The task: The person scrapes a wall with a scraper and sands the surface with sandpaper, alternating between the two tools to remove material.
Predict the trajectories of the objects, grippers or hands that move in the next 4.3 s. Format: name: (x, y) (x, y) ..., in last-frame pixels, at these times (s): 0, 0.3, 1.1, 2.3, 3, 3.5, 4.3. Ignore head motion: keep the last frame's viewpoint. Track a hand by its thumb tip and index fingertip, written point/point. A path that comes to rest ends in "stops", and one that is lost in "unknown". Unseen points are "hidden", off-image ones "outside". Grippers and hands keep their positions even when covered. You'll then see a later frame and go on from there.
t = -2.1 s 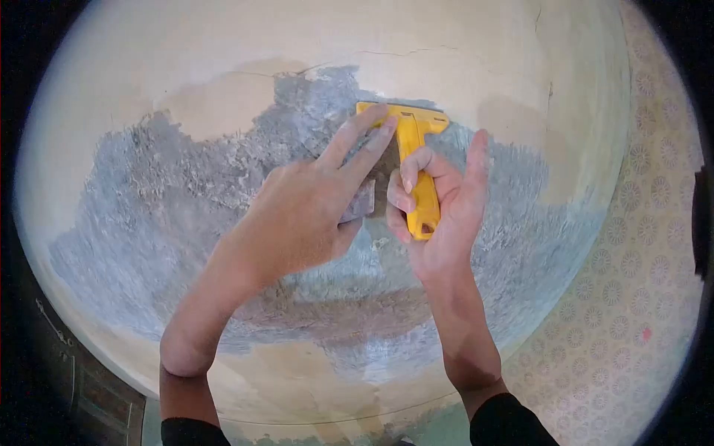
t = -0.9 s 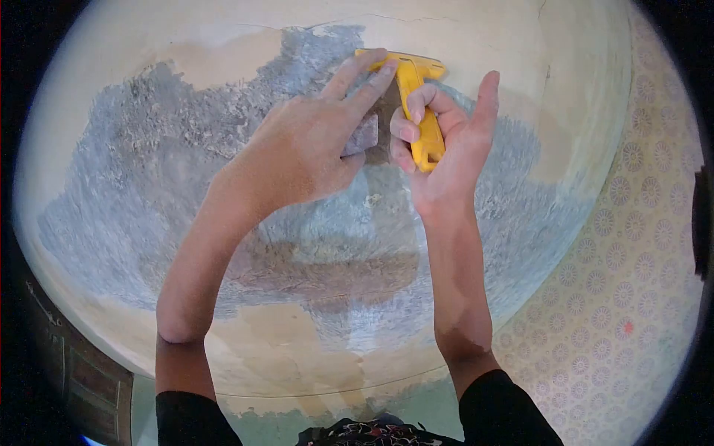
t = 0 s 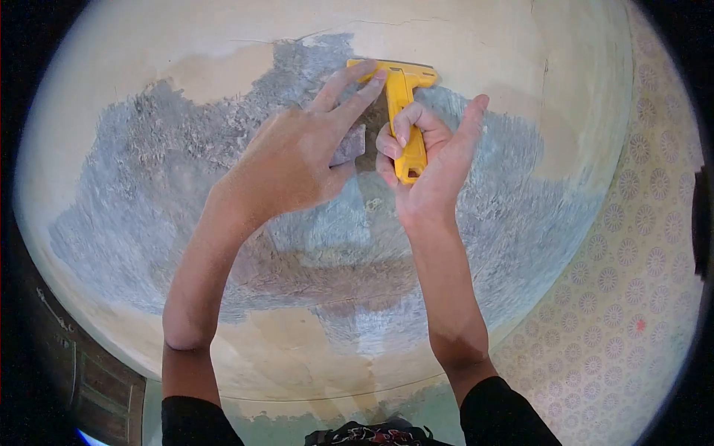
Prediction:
yellow scraper: (402, 98) (405, 105) (399, 95) (355, 69) (348, 68) stops
folded sandpaper sheet: (351, 145) (355, 151) (353, 145) (315, 133) stops
left hand: (335, 160)/(378, 83) (338, 161)/(384, 86) (331, 157)/(379, 76) (309, 150)/(332, 58) (299, 152)/(330, 56) unknown
right hand: (497, 107)/(413, 143) (499, 113)/(422, 147) (491, 91)/(416, 137) (450, 43)/(377, 105) (436, 41)/(366, 105) (439, 41)/(370, 104) (441, 40)/(373, 102)

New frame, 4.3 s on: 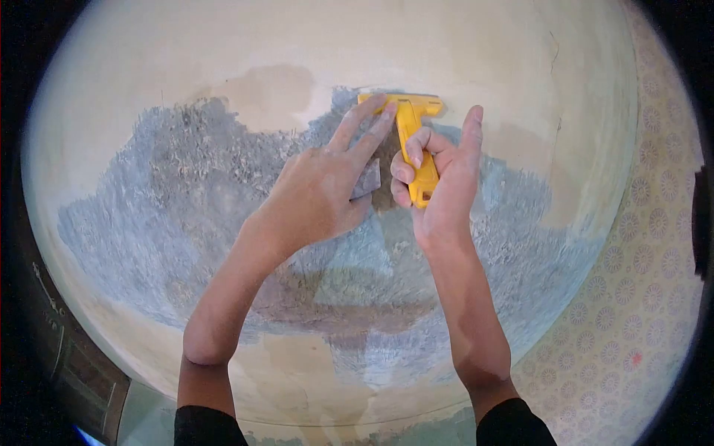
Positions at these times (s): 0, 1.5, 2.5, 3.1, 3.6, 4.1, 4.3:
yellow scraper: (409, 127) (410, 125) (415, 123) (411, 421) outside outside outside
folded sandpaper sheet: (368, 178) (371, 171) (384, 169) (316, 424) outside outside outside
left hand: (353, 194)/(389, 112) (356, 188)/(392, 108) (373, 188)/(399, 103) (327, 431)/(325, 411) outside outside outside
right hand: (486, 116)/(427, 164) (489, 107)/(428, 156) (485, 113)/(430, 161) (411, 441)/(407, 440) outside outside outside

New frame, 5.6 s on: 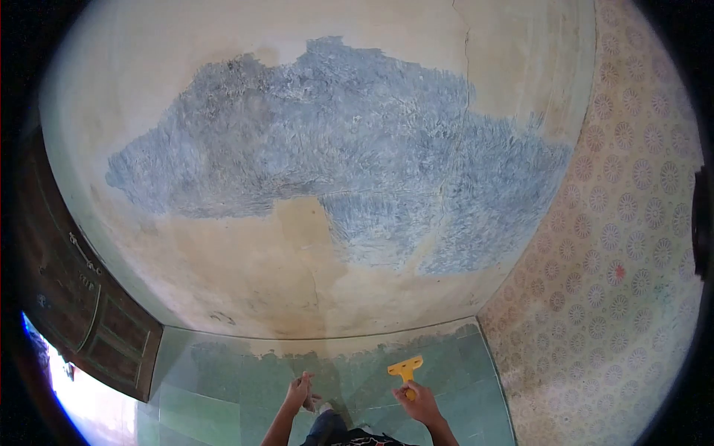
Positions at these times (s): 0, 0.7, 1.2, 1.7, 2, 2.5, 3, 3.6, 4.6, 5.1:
yellow scraper: (406, 372) (370, 318) (360, 296) (397, 253) (388, 248) (444, 238) (451, 234) (451, 237) (449, 242) (432, 242)
folded sandpaper sheet: (307, 399) (340, 331) (344, 298) (371, 283) (377, 275) (320, 58) (329, 53) (336, 46) (314, 49) (333, 63)
left hand: (306, 374)/(314, 376) (333, 303)/(343, 311) (338, 275)/(349, 284) (363, 289)/(360, 293) (386, 281)/(389, 275) (321, 74)/(327, 48) (353, 68)/(336, 44) (356, 61)/(345, 37) (329, 65)/(325, 41) (348, 79)/(342, 55)
right hand: (393, 393)/(402, 394) (359, 336)/(365, 335) (350, 314)/(352, 316) (384, 278)/(387, 276) (382, 273)/(384, 264) (426, 259)/(430, 255) (433, 254)/(436, 251) (434, 257)/(437, 255) (434, 260)/(435, 259) (419, 261)/(420, 260)

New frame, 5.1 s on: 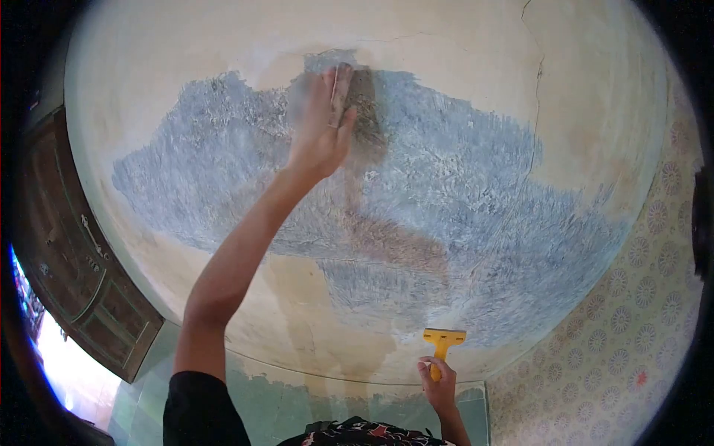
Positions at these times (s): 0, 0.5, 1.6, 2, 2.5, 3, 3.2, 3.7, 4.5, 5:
yellow scraper: (443, 343) (438, 365) (417, 383) (425, 379) (418, 377) (429, 378) (433, 378) (439, 374) (433, 385) (430, 386)
folded sandpaper sheet: (337, 91) (364, 369) (398, 403) (405, 394) (398, 399) (409, 397) stops
left hand: (359, 118)/(352, 80) (362, 366)/(369, 364) (404, 409)/(407, 394) (417, 408)/(421, 394) (408, 389)/(411, 380) (418, 384)/(419, 387) (408, 381)/(417, 382) (396, 373)/(417, 369) (406, 376)/(418, 378) (414, 384)/(414, 390)
right hand: (420, 365)/(422, 362) (422, 381)/(421, 380) (413, 406)/(415, 411) (414, 405)/(418, 400) (409, 404)/(412, 399) (419, 403)/(422, 398) (419, 407)/(423, 400) (420, 410)/(422, 403) (418, 410)/(417, 411) (417, 410)/(416, 415)

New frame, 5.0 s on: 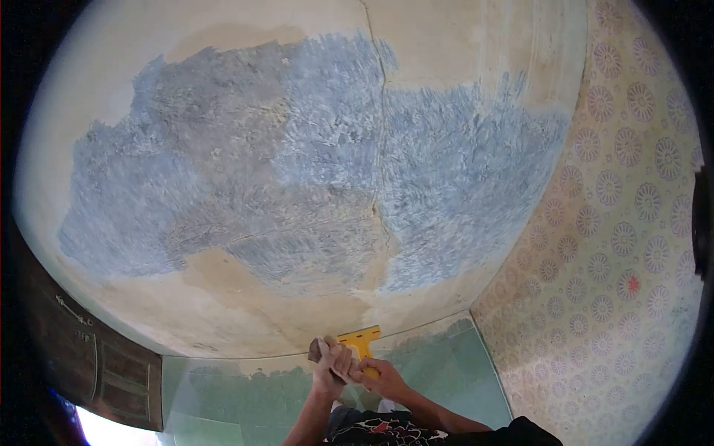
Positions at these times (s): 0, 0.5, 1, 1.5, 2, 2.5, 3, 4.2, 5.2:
yellow scraper: (363, 343) (369, 336) (367, 347) (316, 296) (208, 163) (171, 93) (182, 83) (178, 79) (176, 79)
folded sandpaper sheet: (331, 359) (339, 346) (328, 348) (303, 317) (196, 192) (168, 115) (184, 106) (176, 105) (176, 104)
left hand: (331, 347)/(336, 353) (352, 338)/(352, 346) (349, 348)/(342, 351) (299, 320)/(307, 296) (194, 181)/(201, 162) (173, 112)/(165, 81) (181, 118)/(178, 73) (177, 116)/(170, 68) (179, 118)/(172, 68)
right hand: (355, 372)/(359, 377) (356, 372)/(361, 364) (360, 376)/(365, 373) (323, 304)/(328, 326) (207, 174)/(219, 210) (175, 82)/(177, 136) (184, 68)/(177, 119) (188, 60)/(179, 112) (187, 56)/(179, 110)

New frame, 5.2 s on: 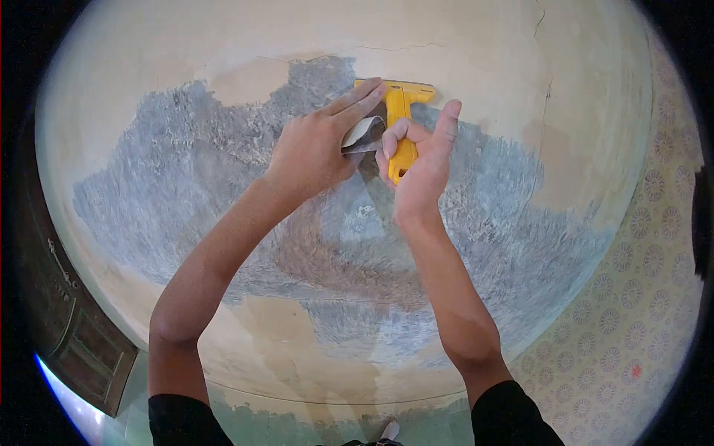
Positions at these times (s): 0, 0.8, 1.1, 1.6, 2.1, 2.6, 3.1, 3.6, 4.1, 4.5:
right hand: (466, 111)/(398, 156) (457, 114)/(390, 165) (458, 112)/(391, 166) (459, 114)/(393, 160) (456, 108)/(389, 162) (455, 108)/(391, 159) (452, 105)/(386, 158) (452, 104)/(386, 160) (449, 104)/(386, 152) (442, 109)/(383, 156)

